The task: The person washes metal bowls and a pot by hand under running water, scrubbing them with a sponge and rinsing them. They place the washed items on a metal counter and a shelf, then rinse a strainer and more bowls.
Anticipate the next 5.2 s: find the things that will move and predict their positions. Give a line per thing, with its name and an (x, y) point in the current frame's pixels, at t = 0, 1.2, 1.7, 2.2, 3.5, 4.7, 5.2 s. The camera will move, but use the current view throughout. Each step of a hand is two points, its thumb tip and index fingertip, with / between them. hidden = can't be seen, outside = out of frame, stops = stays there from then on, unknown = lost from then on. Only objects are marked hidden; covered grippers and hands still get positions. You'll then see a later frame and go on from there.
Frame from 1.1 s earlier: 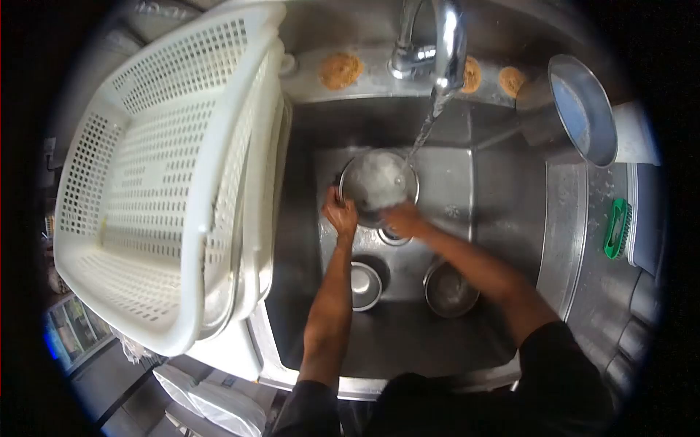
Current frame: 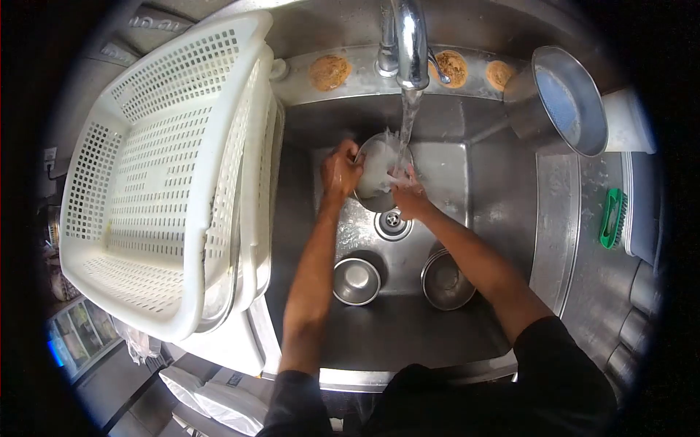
large steel bowl: (382, 172) (379, 191) (342, 209) (421, 201) (412, 204) (412, 204) (408, 185)
dark scouring sponge: hidden (371, 205) hidden hidden (408, 215) (408, 215) (405, 203)
left hand: (356, 155)/(350, 156) (348, 195)/(339, 184) (429, 207)/(419, 201) (416, 180)/(416, 185) unknown
right hand: (393, 211)/(386, 179) (358, 209)/(358, 210) (418, 183)/(391, 188) (389, 241)/(391, 237) (445, 292)/(446, 286) (428, 233)/(424, 225) (409, 195)/(407, 183)

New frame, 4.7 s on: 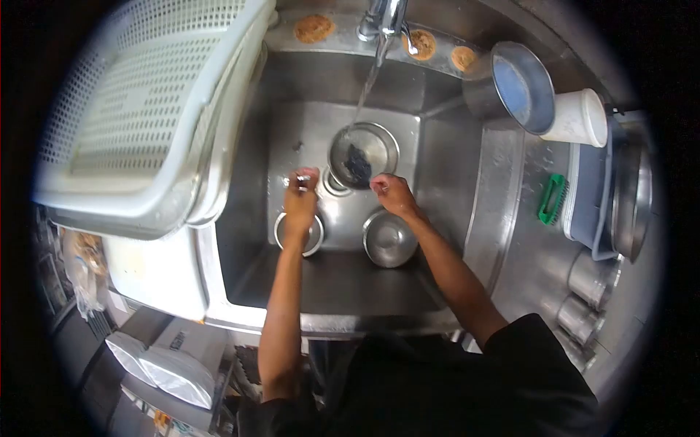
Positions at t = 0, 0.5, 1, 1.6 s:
large steel bowl: (363, 155) (361, 142) (360, 141) (345, 121)
left hand: (316, 174)/(315, 175) (329, 138)/(326, 130) (329, 137)/(323, 133) (323, 137)/(315, 137)
right hand: (374, 188)/(371, 180) (359, 156)/(359, 144) (345, 159)/(351, 160) (340, 164)/(336, 157)

